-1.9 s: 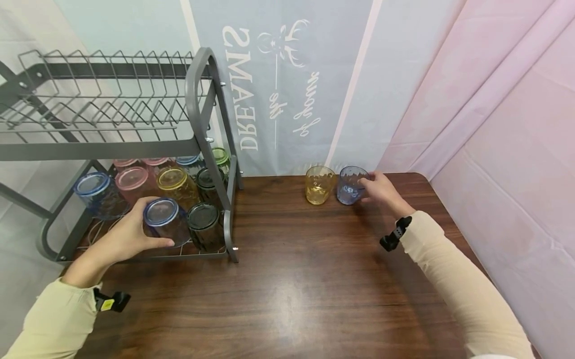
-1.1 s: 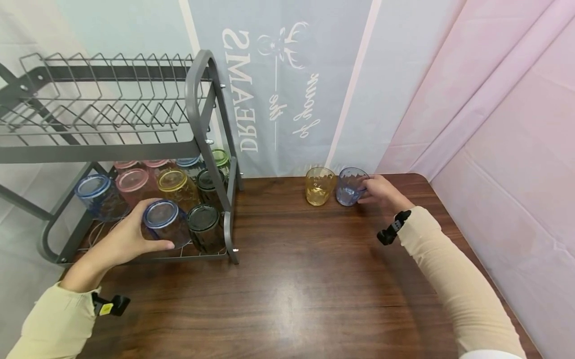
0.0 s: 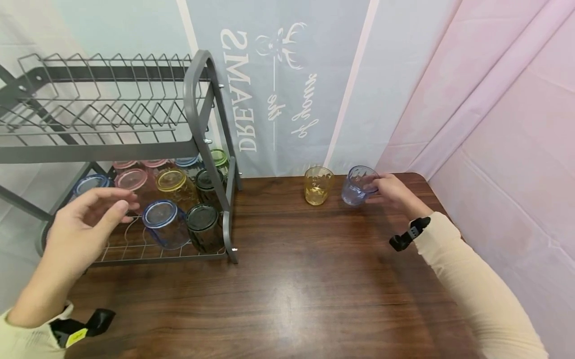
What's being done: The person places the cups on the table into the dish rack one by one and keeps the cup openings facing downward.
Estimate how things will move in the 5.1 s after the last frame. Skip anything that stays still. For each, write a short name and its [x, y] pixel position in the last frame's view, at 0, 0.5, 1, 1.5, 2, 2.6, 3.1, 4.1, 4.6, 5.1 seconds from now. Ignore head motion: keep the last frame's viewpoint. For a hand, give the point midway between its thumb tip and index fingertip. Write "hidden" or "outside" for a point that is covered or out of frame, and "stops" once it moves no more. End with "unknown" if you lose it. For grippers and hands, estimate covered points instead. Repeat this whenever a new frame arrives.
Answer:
translucent blue cup: [358, 186] [362, 187] [354, 188] [342, 193] [327, 201] [310, 214] [300, 218] [296, 222] [295, 228] [288, 234]
left hand: [131, 200] [176, 219] [240, 235] [273, 225] [292, 224] [300, 210] [302, 196] [305, 215] [306, 219] [297, 224]
right hand: [372, 183] [374, 180] [364, 181] [352, 184] [338, 186] [323, 197] [315, 210] [328, 210] [335, 198] [346, 171]

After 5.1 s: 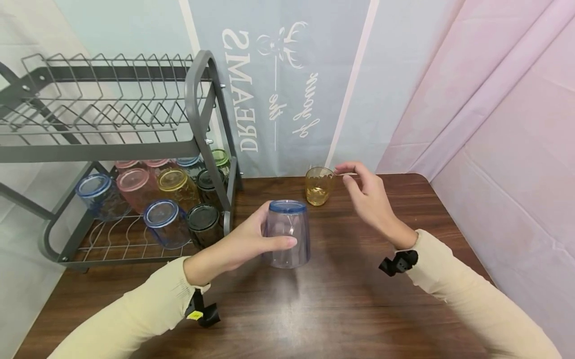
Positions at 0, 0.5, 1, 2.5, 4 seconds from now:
translucent blue cup: [288, 234] [280, 234] [269, 240] [152, 235] [100, 214]
left hand: [297, 224] [291, 226] [281, 233] [152, 228] [96, 208]
right hand: [347, 171] [352, 163] [339, 175] [330, 188] [330, 186]

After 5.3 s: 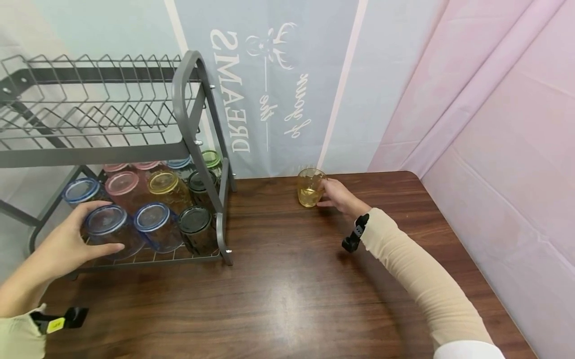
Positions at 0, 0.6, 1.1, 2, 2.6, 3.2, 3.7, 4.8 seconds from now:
translucent yellow cup: [311, 187] [310, 187] [311, 187] [311, 188] [310, 190] [313, 193] [311, 195] [299, 214]
left hand: [115, 227] [114, 230] [114, 230] [113, 222] [107, 216] [101, 205] [156, 222] [256, 215]
right hand: [323, 186] [323, 187] [322, 186] [325, 186] [324, 187] [327, 190] [325, 191] [312, 198]

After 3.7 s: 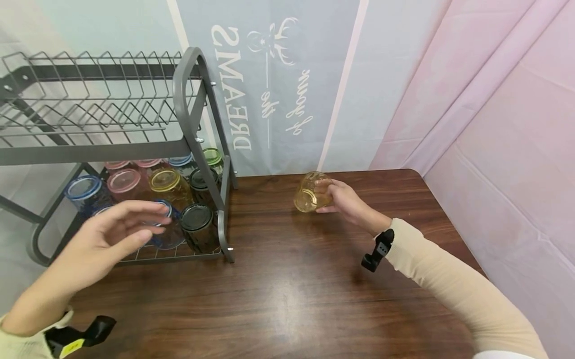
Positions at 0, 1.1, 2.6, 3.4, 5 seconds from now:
translucent yellow cup: [313, 192] [301, 212] [276, 223] [268, 226] [136, 221]
left hand: [158, 220] [258, 213] [280, 210] [275, 216] [132, 211]
right hand: [327, 189] [313, 195] [287, 225] [288, 225] [259, 216]

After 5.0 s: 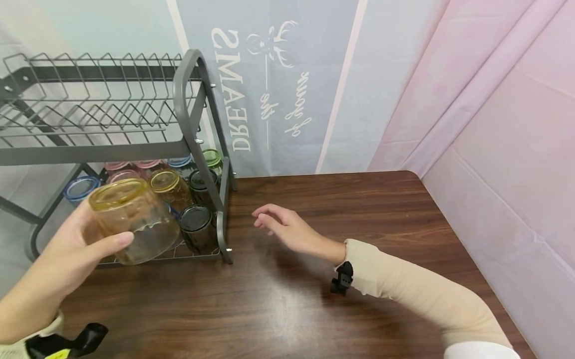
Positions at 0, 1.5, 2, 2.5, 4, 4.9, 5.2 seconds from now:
translucent yellow cup: [135, 221] hidden hidden hidden [71, 237] stops
right hand: [258, 217] [221, 241] stops

